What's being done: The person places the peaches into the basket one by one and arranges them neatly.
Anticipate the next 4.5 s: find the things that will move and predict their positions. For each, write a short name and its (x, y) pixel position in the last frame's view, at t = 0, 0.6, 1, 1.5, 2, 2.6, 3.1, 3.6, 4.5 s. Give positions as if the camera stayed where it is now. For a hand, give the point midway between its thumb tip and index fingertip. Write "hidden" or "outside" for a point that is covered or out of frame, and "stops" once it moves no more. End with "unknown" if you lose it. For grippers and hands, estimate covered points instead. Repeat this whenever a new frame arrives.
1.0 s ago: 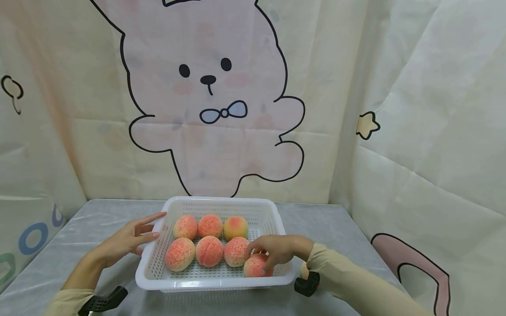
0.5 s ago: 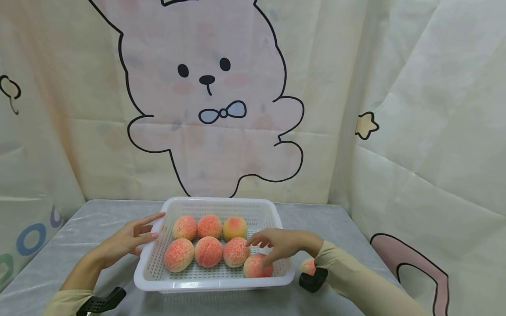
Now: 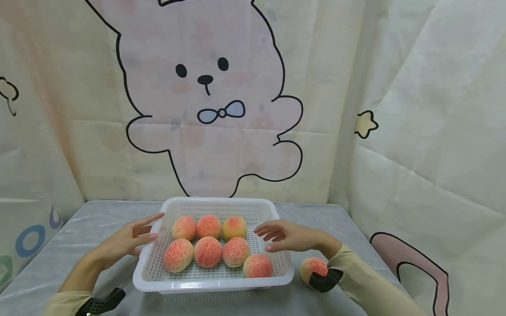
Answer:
pink and yellow peach: (314, 271) (314, 271) (314, 271) (314, 271) (314, 271) (314, 270) (317, 251) (312, 238) (280, 232)
right hand: (262, 242) (291, 233) (304, 238) (314, 248) (320, 262) (319, 268) (323, 249) (317, 234) (285, 227)

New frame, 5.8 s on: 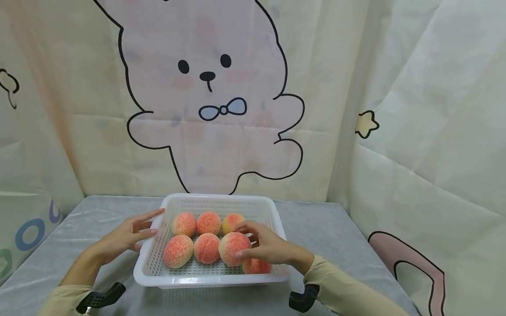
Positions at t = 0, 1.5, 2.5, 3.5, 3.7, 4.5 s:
pink and yellow peach: (235, 249) (219, 266) stops
right hand: (235, 245) (219, 266) (224, 260) (282, 212) (291, 212) unknown

